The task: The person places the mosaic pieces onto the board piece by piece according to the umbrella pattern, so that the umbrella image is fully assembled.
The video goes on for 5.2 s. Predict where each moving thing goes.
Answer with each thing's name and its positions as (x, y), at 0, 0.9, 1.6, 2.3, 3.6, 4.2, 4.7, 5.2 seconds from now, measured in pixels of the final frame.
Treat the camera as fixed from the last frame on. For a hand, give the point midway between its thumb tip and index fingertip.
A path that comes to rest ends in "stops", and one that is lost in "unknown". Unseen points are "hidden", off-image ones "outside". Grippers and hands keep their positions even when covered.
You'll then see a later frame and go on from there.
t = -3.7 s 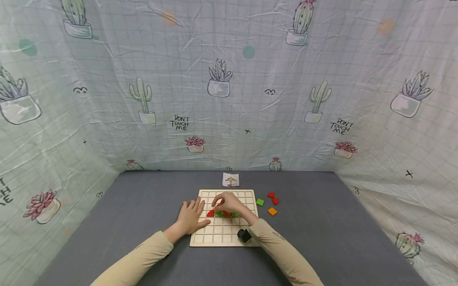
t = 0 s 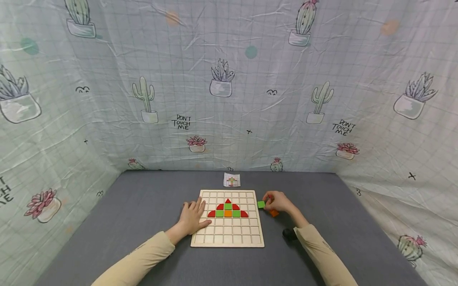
green square tile: (261, 204) (246, 214) (232, 220) (228, 221) stops
right hand: (263, 206) (248, 216) (234, 223) (230, 223) (229, 223) (231, 218) (243, 215) (261, 213)

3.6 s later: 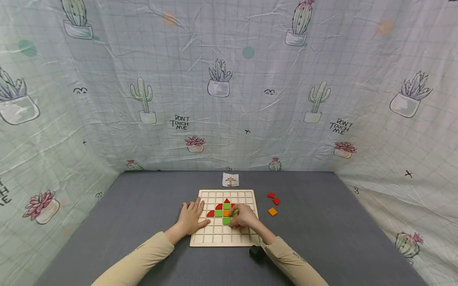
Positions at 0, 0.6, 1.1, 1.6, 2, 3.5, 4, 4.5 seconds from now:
right hand: (228, 223) (229, 218) (242, 214) (259, 212) (270, 211) (276, 216) (275, 215) (270, 217)

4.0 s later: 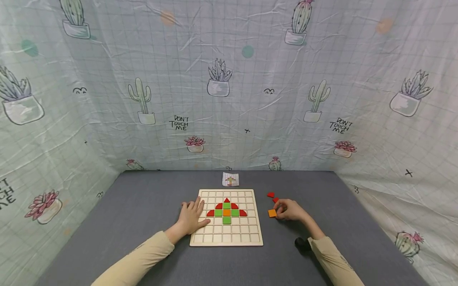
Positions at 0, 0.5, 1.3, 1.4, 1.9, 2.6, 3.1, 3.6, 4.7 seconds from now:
orange square tile: (272, 213) (268, 215) (249, 224) (245, 225) (234, 227) (227, 228) stops
right hand: (274, 214) (270, 216) (251, 226) (247, 227) (236, 229) (229, 231) (229, 231) (229, 231) (247, 215)

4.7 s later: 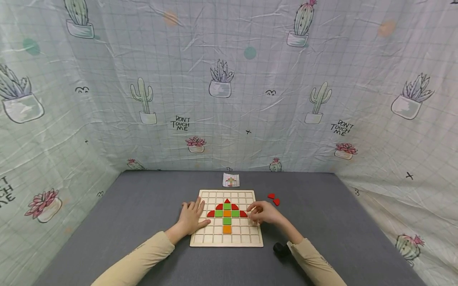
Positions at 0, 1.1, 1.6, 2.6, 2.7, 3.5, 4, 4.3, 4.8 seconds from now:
red quarter-circle tile: (277, 202) (277, 202) (277, 202) (275, 202) (274, 202) (259, 216) (248, 227) (243, 231) (233, 236)
right hand: (247, 215) (277, 203) (277, 204) (275, 204) (274, 205) (259, 218) (247, 230) (242, 235) (233, 240)

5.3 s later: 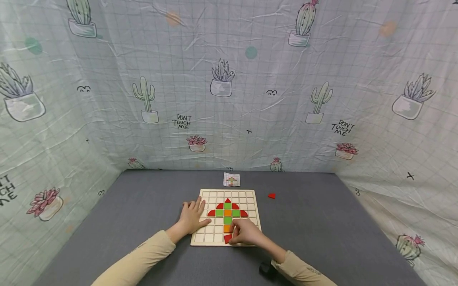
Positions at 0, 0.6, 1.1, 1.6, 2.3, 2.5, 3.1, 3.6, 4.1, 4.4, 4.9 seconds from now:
red quarter-circle tile: (272, 195) (272, 195) (272, 195) (272, 195) (272, 195) (272, 195) (272, 193) (271, 194) (269, 194) (267, 196) (253, 206)
right hand: (229, 240) (229, 239) (239, 228) (256, 212) (271, 200) (270, 200) (269, 196) (269, 196) (267, 196) (263, 197) (249, 209)

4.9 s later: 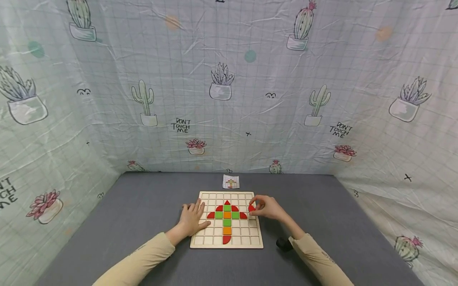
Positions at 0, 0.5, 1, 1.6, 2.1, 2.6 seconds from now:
red quarter-circle tile: (252, 208) (233, 222) (221, 233) (219, 241) stops
right hand: (248, 211) (230, 225) (218, 236) (215, 245) stops

